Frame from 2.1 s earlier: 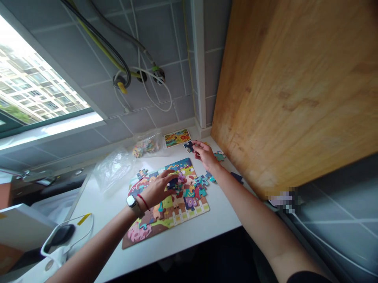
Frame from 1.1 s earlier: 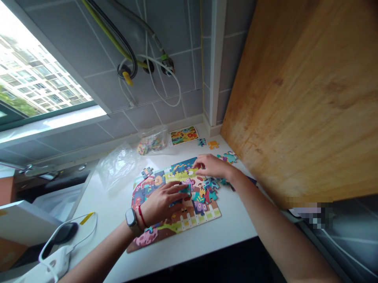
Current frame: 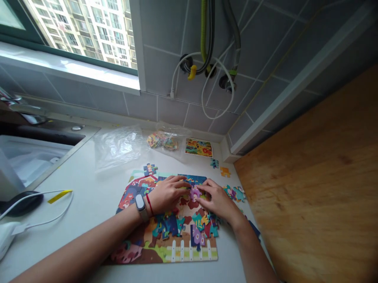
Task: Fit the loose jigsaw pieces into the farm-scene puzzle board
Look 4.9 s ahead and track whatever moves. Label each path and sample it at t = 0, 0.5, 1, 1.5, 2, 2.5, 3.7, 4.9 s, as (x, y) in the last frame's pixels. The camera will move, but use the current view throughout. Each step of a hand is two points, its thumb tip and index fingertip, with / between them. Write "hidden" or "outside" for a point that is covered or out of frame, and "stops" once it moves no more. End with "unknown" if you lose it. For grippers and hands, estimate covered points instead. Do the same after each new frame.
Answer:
teal and orange jigsaw piece: (200, 220) (200, 220) (200, 220) (200, 220) (201, 220) (201, 216) (189, 187) (179, 174)
left hand: (178, 194)/(191, 193) (178, 195)/(189, 196) (188, 199)/(193, 195) (186, 197)/(191, 195) (188, 198)/(187, 197) (186, 193)/(193, 191) (184, 184)/(184, 187) (184, 184)/(175, 171)
right hand: (197, 198)/(193, 188) (196, 196)/(193, 189) (197, 195)/(193, 194) (204, 202)/(196, 199) (199, 221)/(198, 210) (204, 227)/(204, 215) (199, 186)/(195, 185) (212, 177)/(208, 178)

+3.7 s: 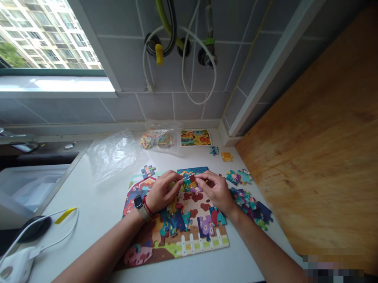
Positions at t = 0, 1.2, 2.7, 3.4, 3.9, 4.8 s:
teal and orange jigsaw piece: (189, 182) (176, 172) (249, 242) (260, 251) (242, 247) (202, 246)
teal and red jigsaw piece: (218, 217) (218, 217) (219, 217) hidden hidden (229, 206)
left hand: (181, 181)/(183, 183) (182, 181)/(170, 169) (205, 231)/(212, 229) (238, 225)/(242, 206) (201, 240)/(210, 233) (201, 270)/(208, 249)
right hand: (197, 179)/(194, 179) (211, 167)/(208, 169) (256, 236)/(250, 224) (265, 244)/(256, 236) (247, 240)/(237, 227) (247, 192)/(235, 175)

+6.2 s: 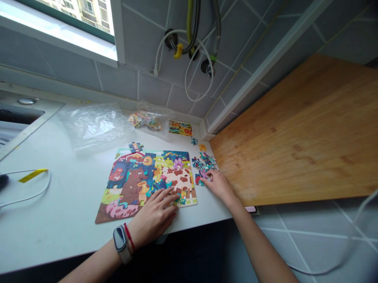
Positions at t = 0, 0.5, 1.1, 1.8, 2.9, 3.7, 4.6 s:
purple and navy jigsaw piece: (205, 175) (208, 179) (194, 169) (174, 165) (173, 167) (172, 170) (185, 164)
left hand: (174, 211)/(177, 210) (174, 211)/(177, 210) (177, 212)/(181, 210) (165, 167)/(165, 158) (163, 170)/(168, 169) (166, 170)/(166, 172) (167, 175)/(172, 168)
right hand: (201, 178)/(204, 176) (205, 183)/(208, 178) (193, 173)/(189, 167) (173, 170)/(170, 161) (172, 173)/(171, 162) (170, 176)/(169, 164) (186, 169)/(185, 159)

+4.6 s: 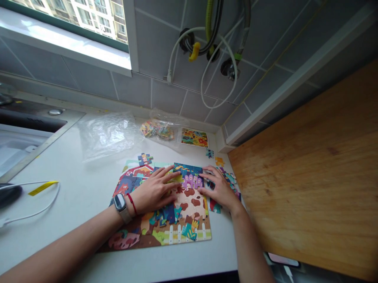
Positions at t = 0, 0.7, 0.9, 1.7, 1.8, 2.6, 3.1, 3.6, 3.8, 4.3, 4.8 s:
teal, white and purple jigsaw piece: hidden hidden hidden hidden hidden hidden hidden hidden hidden (230, 182) (217, 179)
left hand: (176, 195)/(182, 186) (176, 195)/(182, 186) (176, 194)/(180, 187) (173, 191)/(178, 187) (174, 191)/(178, 188) (173, 189)/(178, 185) (173, 189)/(178, 188) (173, 190)/(178, 190) (173, 188)/(176, 189) (173, 189)/(175, 190) (173, 189)/(178, 188)
right hand: (199, 188)/(198, 176) (198, 187)/(197, 176) (198, 184)/(196, 174) (196, 188)/(196, 171) (197, 187)/(197, 171) (197, 187)/(197, 171) (197, 187)/(198, 170) (217, 175)/(221, 167) (216, 174)/(220, 167) (227, 190)/(227, 179) (220, 180)/(221, 177)

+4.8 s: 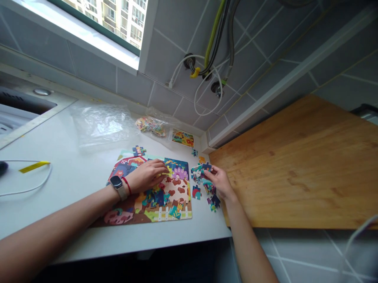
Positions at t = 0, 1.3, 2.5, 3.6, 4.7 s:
teal, white and purple jigsaw piece: (201, 171) (171, 165) (172, 166) (175, 166) (173, 169)
left hand: (166, 176)/(169, 177) (166, 159)/(159, 162) (168, 164)/(162, 167) (168, 168)/(166, 167) (166, 178)/(168, 167)
right hand: (203, 171)/(204, 171) (182, 165)/(187, 169) (180, 167)/(177, 167) (181, 165)/(179, 172) (179, 166)/(178, 168)

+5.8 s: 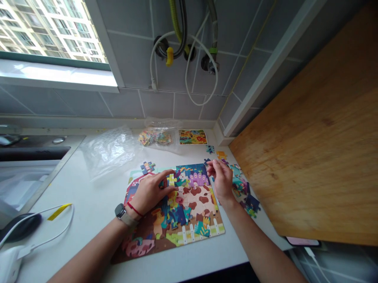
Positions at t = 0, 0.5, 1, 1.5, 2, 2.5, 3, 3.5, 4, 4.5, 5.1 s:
teal, white and purple jigsaw piece: (209, 165) (208, 167) (198, 175) (185, 184) (185, 191) (172, 191) (179, 187) (189, 183) (186, 187) (187, 188) (185, 191)
left hand: (175, 185)/(174, 173) (178, 191)/(176, 178) (178, 187)/(175, 175) (180, 193)/(178, 178) (159, 165)/(159, 157) (172, 176)/(173, 167) (173, 179)/(174, 171) (179, 191)/(180, 182) (180, 200)/(177, 188) (178, 199)/(177, 185) (180, 199)/(178, 185)
right hand: (214, 159)/(208, 164) (209, 161)/(202, 167) (194, 173)/(192, 167) (183, 196)/(180, 178) (180, 201)/(180, 187) (176, 201)/(175, 185) (186, 182)/(185, 179) (193, 174)/(192, 174) (187, 179)/(187, 179) (191, 175)/(190, 175) (186, 187)/(184, 183)

